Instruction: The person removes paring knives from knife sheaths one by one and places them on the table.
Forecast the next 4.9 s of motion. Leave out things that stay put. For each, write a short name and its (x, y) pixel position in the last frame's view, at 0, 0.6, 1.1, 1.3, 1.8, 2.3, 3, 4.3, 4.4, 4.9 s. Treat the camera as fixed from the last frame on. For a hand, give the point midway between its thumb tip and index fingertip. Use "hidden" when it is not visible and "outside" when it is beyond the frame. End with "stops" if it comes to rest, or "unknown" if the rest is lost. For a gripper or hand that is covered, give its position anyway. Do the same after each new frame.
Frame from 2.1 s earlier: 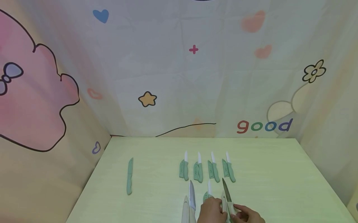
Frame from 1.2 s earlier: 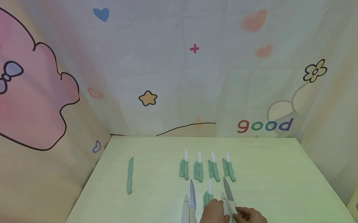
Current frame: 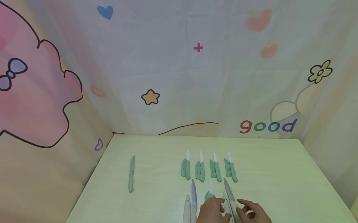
green paring knife with white blade: (131, 177) (131, 177) (131, 177) (131, 177) (131, 177) (131, 177) (133, 178) (143, 180) (145, 180) (160, 183)
green knife sheath: (133, 164) (133, 164) (133, 164) (133, 164) (133, 164) (133, 164) (133, 164) (141, 164) (143, 164) (159, 165)
left hand: (226, 202) (204, 196) (180, 196) (170, 195) (146, 184) (136, 179) (135, 173) (146, 176) (149, 176) (163, 178)
right hand: (234, 199) (203, 195) (180, 194) (172, 191) (156, 183) (147, 180) (143, 177) (150, 176) (152, 176) (163, 179)

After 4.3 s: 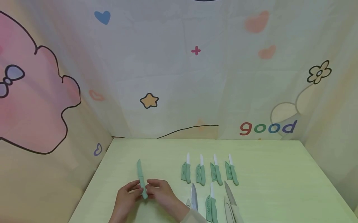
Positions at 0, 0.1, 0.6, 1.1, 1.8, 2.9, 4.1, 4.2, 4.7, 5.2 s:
green paring knife with white blade: (143, 185) (145, 185) (160, 188) (175, 189) (192, 194) (200, 196) (199, 197) (199, 197) (197, 200) (197, 200)
green knife sheath: (140, 168) (143, 168) (158, 169) (173, 170) (191, 174) (199, 177) (198, 177) stops
left hand: (146, 180) (148, 180) (162, 182) (177, 184) (193, 189) (199, 192) (197, 188) (196, 185) (196, 175) (196, 174)
right hand: (150, 180) (151, 180) (163, 183) (177, 185) (193, 190) (199, 194) (199, 195) (198, 195) stops

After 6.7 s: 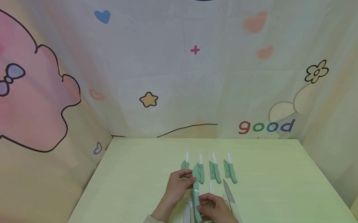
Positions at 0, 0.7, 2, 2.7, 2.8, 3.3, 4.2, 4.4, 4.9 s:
green paring knife with white blade: (196, 198) (196, 199) (196, 205) (200, 192) (200, 190) (200, 186) (190, 186) (185, 186) (176, 185)
green knife sheath: (196, 177) (195, 176) (186, 170) (192, 181) (193, 183) (195, 187) (185, 191) (181, 191) (172, 188)
left hand: (195, 171) (194, 170) (187, 165) (192, 174) (193, 176) (194, 179) (187, 182) (183, 182) (173, 182)
right hand: (196, 197) (197, 198) (198, 208) (200, 191) (200, 190) (200, 184) (191, 185) (187, 185) (178, 183)

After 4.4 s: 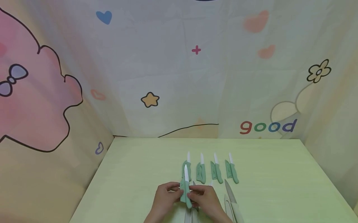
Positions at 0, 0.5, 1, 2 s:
green paring knife with white blade: (187, 186) (178, 185) (176, 185) hidden
green knife sheath: (183, 191) (173, 188) (171, 187) hidden
left hand: (184, 183) (175, 182) (172, 180) unknown
right hand: (188, 185) (180, 183) (177, 183) unknown

